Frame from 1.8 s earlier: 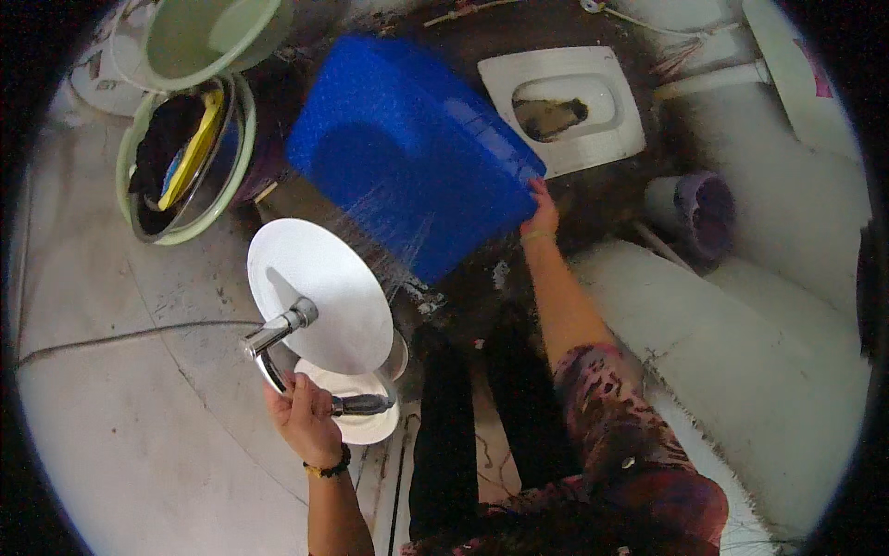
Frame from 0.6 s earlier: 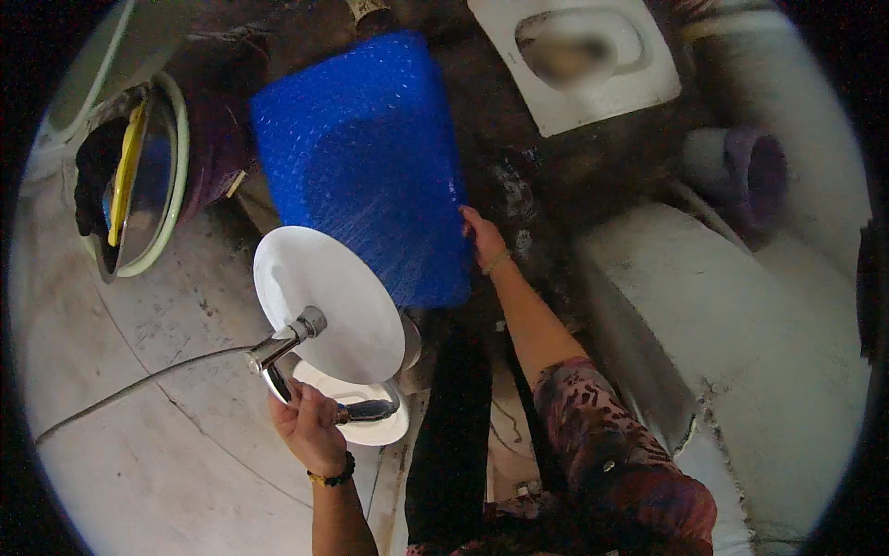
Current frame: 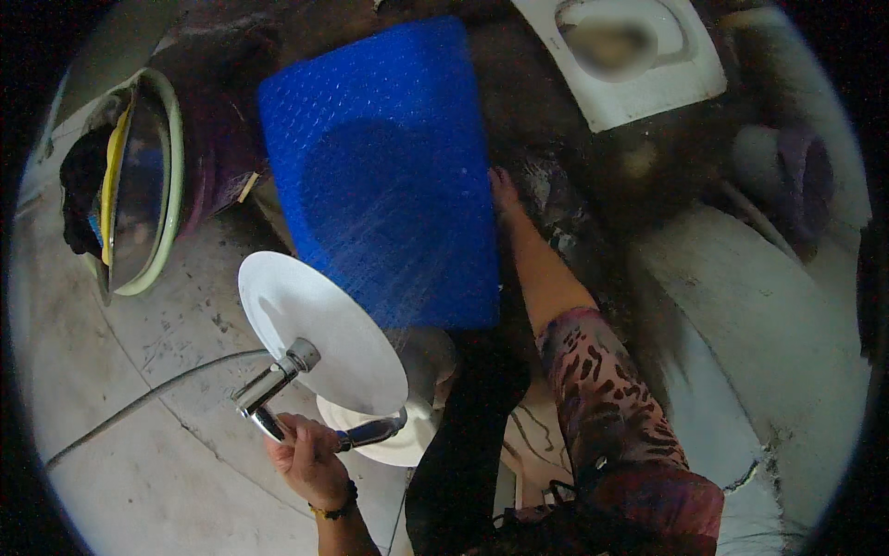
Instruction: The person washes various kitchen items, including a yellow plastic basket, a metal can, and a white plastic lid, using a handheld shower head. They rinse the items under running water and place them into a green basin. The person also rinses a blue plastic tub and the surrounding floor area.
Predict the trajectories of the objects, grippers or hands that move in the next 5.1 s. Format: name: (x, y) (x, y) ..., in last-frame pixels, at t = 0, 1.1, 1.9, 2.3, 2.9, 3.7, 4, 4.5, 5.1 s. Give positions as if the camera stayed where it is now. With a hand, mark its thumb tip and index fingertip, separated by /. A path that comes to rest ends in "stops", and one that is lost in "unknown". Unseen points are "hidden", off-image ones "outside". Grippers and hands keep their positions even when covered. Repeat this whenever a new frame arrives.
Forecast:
blue plastic tub: (382, 174) (458, 131) (509, 157) (503, 135) (503, 135) (503, 135) (503, 135) (503, 135) (493, 127)
round shower head with chrome handle: (320, 338) (312, 340) (333, 295) (364, 249) (287, 420) (451, 202) (489, 147) (473, 146) (475, 146)
left hand: (301, 424)/(296, 420) (293, 440)/(292, 434) (308, 388)/(305, 391) (336, 369)/(322, 372) (314, 498)/(301, 503) (428, 273)/(412, 266) (479, 180)/(476, 169) (484, 164)/(483, 163) (473, 88)/(463, 62)
right hand: (490, 167)/(494, 163) (509, 135)/(527, 150) (520, 250)/(518, 235) (560, 233)/(556, 238) (605, 278)/(603, 282) (632, 164)/(635, 167) (653, 167)/(653, 169) (630, 143)/(629, 145) (611, 82)/(607, 86)

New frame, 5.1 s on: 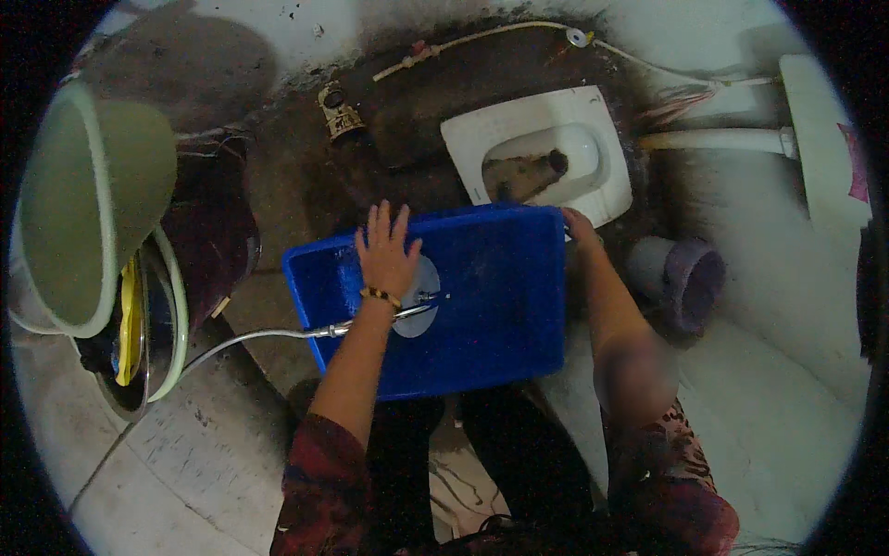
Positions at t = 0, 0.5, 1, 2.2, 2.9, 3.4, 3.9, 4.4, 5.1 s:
gray scouring pad: hidden hidden (507, 193) (571, 208) (385, 295) (355, 258) (354, 256) (354, 271) (314, 278)
left hand: (415, 242)/(406, 212) (395, 245)/(388, 234) (396, 246)/(392, 234) (431, 263)/(437, 235) (403, 293)/(380, 281) (376, 251)/(355, 232) (374, 253)/(358, 235) (367, 281)/(356, 262) (329, 291)/(325, 289)
right hand: (562, 206)/(557, 208) (528, 184)/(516, 195) (510, 194)/(510, 194) (614, 234)/(588, 216) (471, 333)/(464, 324) (464, 371)/(462, 361) (468, 368)/(464, 357) (466, 360)/(464, 351) (461, 359)/(461, 346)

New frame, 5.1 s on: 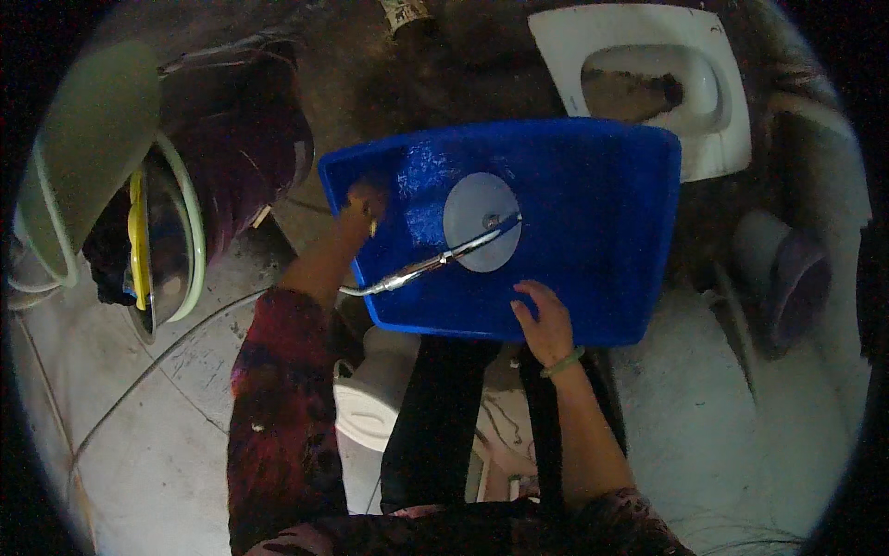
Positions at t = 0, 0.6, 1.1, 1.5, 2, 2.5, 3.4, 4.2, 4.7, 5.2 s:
round shower head with chrome handle: (482, 222) (482, 222) (490, 219) (551, 264) outside hidden hidden hidden hidden hidden
gray scouring pad: (369, 185) (429, 192) (423, 182) hidden hidden hidden hidden hidden hidden hidden
left hand: (384, 200)/(381, 197) (435, 197)/(435, 194) (452, 209)/(456, 195) (491, 333)/(499, 288) (506, 492)/(534, 480) unknown
right hand: (516, 304)/(520, 288) (517, 293)/(519, 278) (508, 232)/(493, 229) (542, 297)/(534, 299) (522, 521)/(525, 477) unknown

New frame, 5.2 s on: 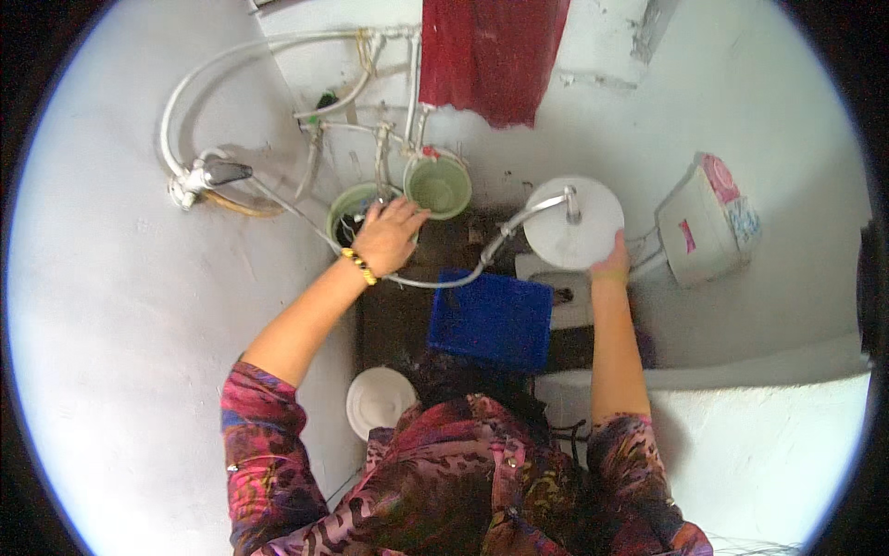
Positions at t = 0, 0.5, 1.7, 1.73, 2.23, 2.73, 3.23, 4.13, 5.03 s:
round shower head with chrome handle: (572, 222) (539, 192) (497, 176) (496, 176) (485, 192) (455, 170) (500, 190) (485, 197) (529, 190)
left hand: (411, 242)/(425, 211) (492, 222)/(482, 209) (459, 204)/(451, 205) (458, 204)/(449, 205) (436, 197)/(427, 198) (403, 188)/(395, 194) (454, 194)/(449, 193) (439, 194)/(430, 193) (351, 223)/(354, 181)
right hand: (621, 229)/(607, 223) (592, 189)/(579, 187) (535, 244)/(535, 229) (535, 239)/(537, 224) (557, 233)/(557, 205) (564, 215)/(570, 206) (474, 177)/(461, 179) (476, 186)/(484, 167) (511, 169)/(517, 155)

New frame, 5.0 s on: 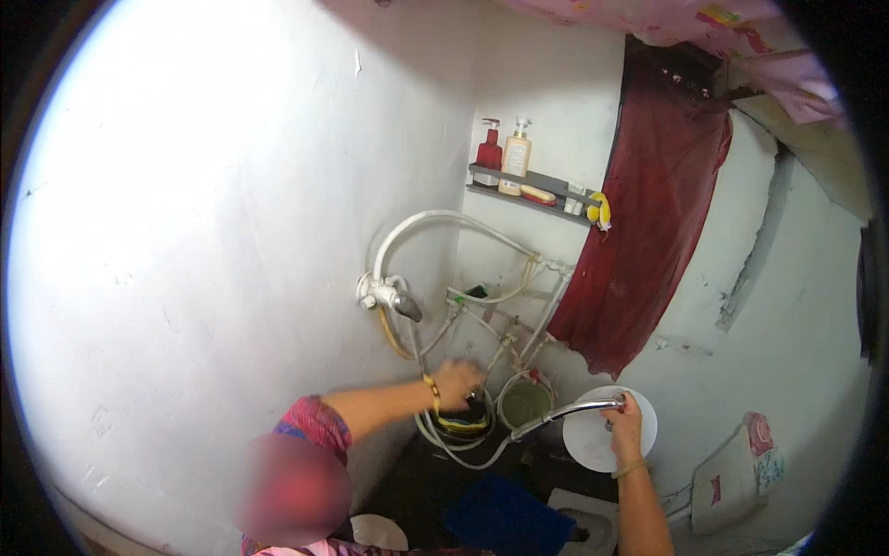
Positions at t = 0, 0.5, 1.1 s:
round shower head with chrome handle: (608, 428) (605, 393) (609, 407)
left hand: (465, 400)/(484, 370) (526, 402)/(522, 389) (562, 385)/(558, 372)
right hand: (602, 409)/(611, 400) (611, 370)/(617, 352) (525, 407)/(528, 393)

